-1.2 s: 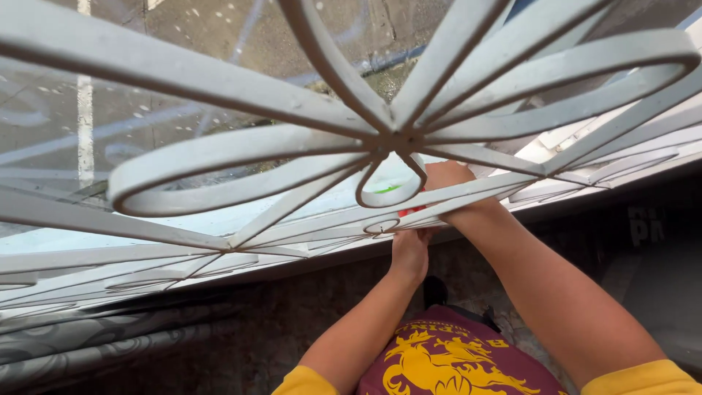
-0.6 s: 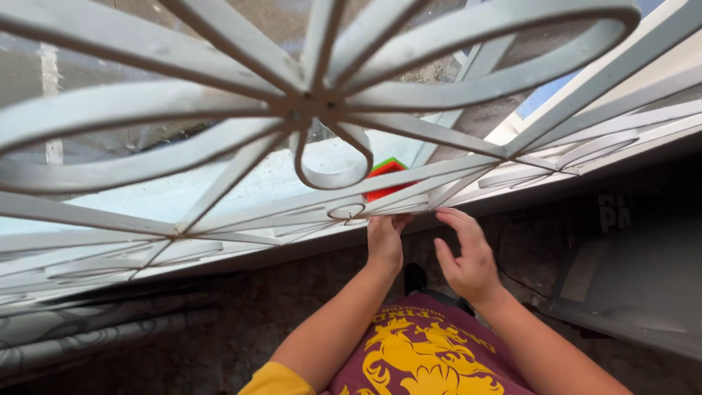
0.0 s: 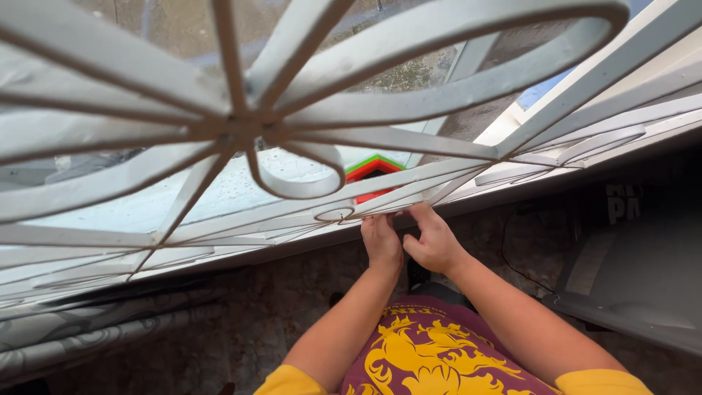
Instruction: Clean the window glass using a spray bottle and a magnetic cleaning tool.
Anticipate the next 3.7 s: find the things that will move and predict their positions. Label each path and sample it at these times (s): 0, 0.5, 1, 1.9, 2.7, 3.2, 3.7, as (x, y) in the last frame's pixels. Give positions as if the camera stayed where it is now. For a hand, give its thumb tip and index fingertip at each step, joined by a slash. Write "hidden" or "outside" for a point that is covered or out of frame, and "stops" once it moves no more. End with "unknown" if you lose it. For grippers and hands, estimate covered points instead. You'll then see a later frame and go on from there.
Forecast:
red and green magnetic cleaner half: (374, 180) (361, 188) (351, 186) stops
left hand: (382, 204)/(387, 194) (368, 199)/(373, 185) (366, 202)/(375, 193) (327, 286)/(326, 273) outside outside outside
right hand: (409, 235)/(402, 207) (392, 237)/(380, 211) (391, 233)/(383, 207) (368, 287)/(359, 285) outside outside outside

